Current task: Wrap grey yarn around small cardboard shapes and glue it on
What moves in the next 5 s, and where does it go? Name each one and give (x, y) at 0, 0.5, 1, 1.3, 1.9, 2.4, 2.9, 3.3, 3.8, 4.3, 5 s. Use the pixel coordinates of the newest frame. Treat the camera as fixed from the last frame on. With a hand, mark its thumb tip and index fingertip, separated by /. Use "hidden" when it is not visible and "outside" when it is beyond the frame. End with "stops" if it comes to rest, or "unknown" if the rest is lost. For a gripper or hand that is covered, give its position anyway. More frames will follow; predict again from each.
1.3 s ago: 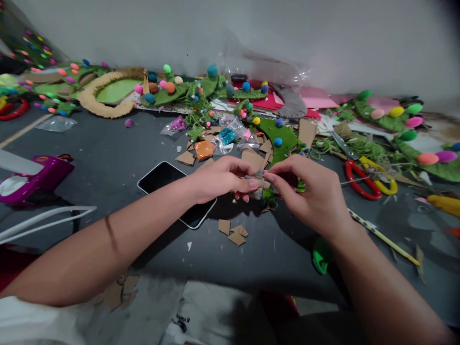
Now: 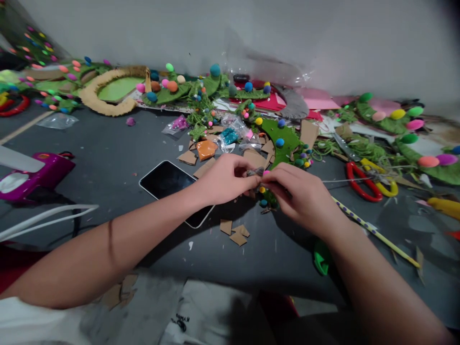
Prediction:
small yarn-wrapped cardboard star: (255, 175) (260, 182) (264, 175) (258, 167) (259, 180) (264, 178) (257, 169) (262, 178) (257, 171) (258, 169) (261, 185)
grey yarn strand: (336, 181) (348, 180) (347, 181) (338, 179) (343, 184) (350, 182) (338, 182) (353, 183) (296, 176) (347, 184) (352, 183)
left hand: (263, 181)/(260, 183) (268, 189)/(264, 190) (272, 177)/(263, 179) (265, 170)/(261, 172) (266, 188)/(261, 190) (269, 182)/(264, 183) (264, 174)/(262, 174) (265, 180)/(260, 181) (266, 174)/(263, 174) (267, 171)/(262, 172) (268, 191)/(269, 192)
right hand: (268, 186)/(262, 186) (269, 180)/(272, 182) (269, 176)/(267, 179) (267, 184)/(261, 184) (269, 182)/(268, 183) (270, 176)/(269, 180) (267, 187)/(262, 187) (276, 176)/(275, 178) (303, 161)/(304, 137) (269, 183)/(266, 184) (272, 185)/(271, 186)

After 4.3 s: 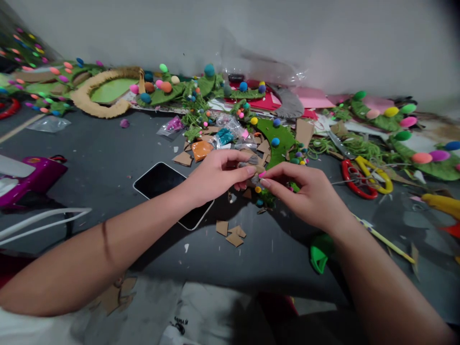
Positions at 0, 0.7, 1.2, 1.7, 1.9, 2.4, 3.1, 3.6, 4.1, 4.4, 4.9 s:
small yarn-wrapped cardboard star: (252, 169) (256, 185) (267, 189) (260, 174) (259, 171) (251, 168) (257, 186) (261, 179) (256, 171) (256, 170) (250, 165)
grey yarn strand: (341, 182) (345, 181) (347, 182) (344, 182) (344, 181) (339, 182) (350, 180) (347, 181) (347, 182) (346, 181) (338, 181)
left hand: (261, 171)/(257, 172) (263, 191)/(264, 192) (270, 195)/(270, 193) (267, 182)/(268, 165) (263, 176)/(267, 167) (257, 175)/(258, 174) (260, 197)/(264, 196) (264, 187)/(263, 184) (268, 178)/(261, 175) (264, 176)/(259, 166) (258, 172)/(257, 168)
right hand: (264, 183)/(262, 184) (267, 185)/(266, 186) (268, 175)/(267, 179) (270, 175)/(267, 176) (268, 174)/(267, 178) (266, 184)/(260, 181) (267, 185)/(267, 185) (265, 173)/(268, 176) (271, 177)/(262, 173) (269, 179)/(261, 176) (261, 180)/(259, 181)

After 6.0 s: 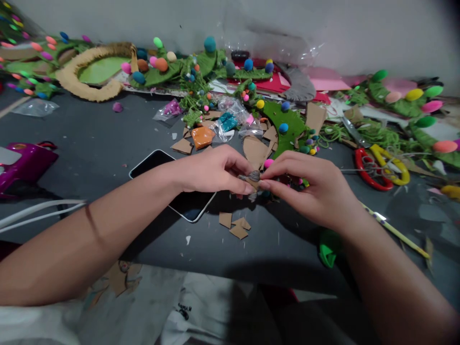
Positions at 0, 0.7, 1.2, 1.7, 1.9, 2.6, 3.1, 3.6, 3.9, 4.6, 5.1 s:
small yarn-wrapped cardboard star: (252, 181) (259, 176) (256, 157) (255, 155) (252, 153) (254, 178) (260, 166) (256, 158) (250, 159) (258, 178) (257, 157)
grey yarn strand: (350, 171) (360, 169) (360, 169) (355, 171) (350, 171) (354, 165) (355, 164) (348, 167) (347, 168) (354, 169) (348, 169)
left hand: (252, 193)/(257, 193) (258, 188)/(261, 183) (264, 167)/(263, 162) (261, 164)/(265, 162) (257, 159)/(258, 160) (259, 190)/(258, 191) (263, 176)/(261, 176) (262, 166)/(264, 164) (255, 167)/(254, 170) (262, 190)/(261, 189) (264, 165)/(263, 166)
right hand: (263, 186)/(263, 185) (266, 171)/(269, 173) (270, 168)/(265, 166) (267, 171)/(263, 173) (265, 173)/(263, 174) (269, 178)/(267, 178) (272, 171)/(269, 171) (270, 175)/(263, 176) (268, 178)/(261, 175) (270, 173)/(271, 175) (269, 173)/(264, 175)

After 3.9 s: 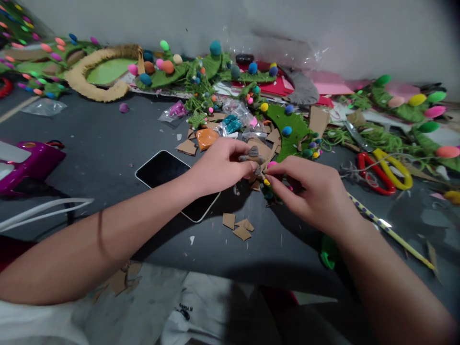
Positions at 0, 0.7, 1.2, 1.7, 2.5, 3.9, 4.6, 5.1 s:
small yarn-wrapped cardboard star: (254, 161) (262, 180) (261, 159) (256, 166) (267, 177) (257, 160) (260, 181) (265, 168)
grey yarn strand: (351, 172) (358, 173) (353, 173) (348, 173) (367, 166) (347, 172) (355, 167) (355, 167)
left hand: (259, 169)/(258, 172) (266, 192)/(265, 191) (269, 167)/(267, 169) (260, 172)/(253, 177) (271, 187)/(268, 185) (266, 166)/(262, 168) (266, 192)/(263, 193) (268, 175)/(265, 177)
right hand: (272, 181)/(265, 177) (274, 176)/(275, 177) (273, 176)/(268, 177) (271, 182)/(263, 181) (278, 172)/(280, 175) (271, 178)/(266, 177) (275, 180)/(272, 180) (275, 173)/(271, 176)

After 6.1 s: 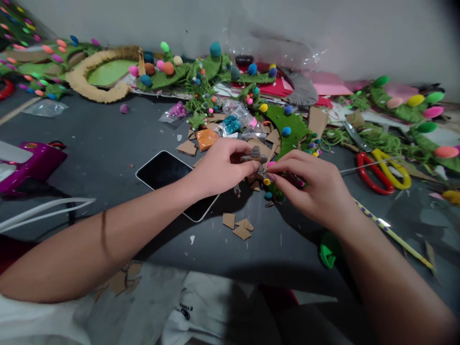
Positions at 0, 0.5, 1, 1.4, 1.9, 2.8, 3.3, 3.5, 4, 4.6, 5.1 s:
small yarn-wrapped cardboard star: (257, 161) (258, 173) (266, 179) (264, 164) (264, 162) (262, 178) (266, 164) (265, 165) (266, 163) (263, 156) (254, 165)
grey yarn strand: (351, 171) (353, 170) (363, 167) (357, 168) (357, 170) (360, 168) (361, 168) (358, 169) (366, 168) (366, 168) (383, 166)
left hand: (261, 167)/(260, 167) (265, 185)/(260, 187) (270, 189)/(269, 187) (272, 172)/(271, 168) (271, 168)/(269, 167) (268, 189)/(266, 188) (272, 176)/(268, 171) (269, 176)/(275, 163) (272, 172)/(276, 163) (269, 164)/(274, 152) (255, 168)/(259, 158)
right hand: (273, 177)/(265, 176) (273, 179)/(269, 179) (276, 172)/(278, 175) (276, 172)/(274, 175) (272, 174)/(271, 177) (277, 175)/(274, 175) (279, 172)/(276, 175) (276, 174)/(272, 179) (277, 171)/(276, 173) (275, 171)/(274, 138) (281, 171)/(276, 163)

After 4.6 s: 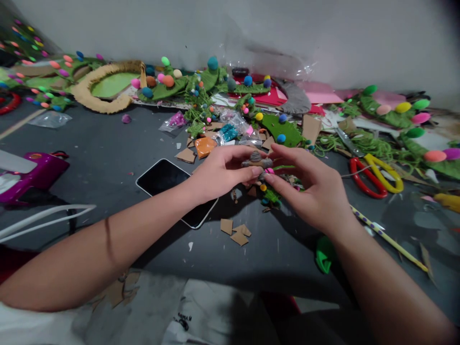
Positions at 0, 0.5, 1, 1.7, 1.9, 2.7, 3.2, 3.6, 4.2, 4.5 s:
small yarn-wrapped cardboard star: (258, 163) (250, 172) (248, 147) (261, 150) (256, 148) (257, 156) stops
grey yarn strand: (352, 174) (368, 173) (326, 176) (381, 174) (367, 169) (290, 155) (384, 164) (381, 175) (374, 176) (379, 177)
left hand: (264, 171)/(268, 159) (251, 175)/(255, 165) (253, 160)/(249, 149) (266, 156)/(264, 139) (262, 153)/(260, 138) (262, 160)/(258, 148) (270, 160)/(262, 150) stops
right hand: (270, 178)/(267, 147) (275, 177)/(270, 170) (352, 168)/(351, 170) (280, 170)/(276, 178) (274, 166)/(274, 176) (315, 145)/(311, 146) (288, 165)/(283, 152) (281, 166)/(278, 166) (278, 170)/(273, 168) (277, 167)/(276, 163)

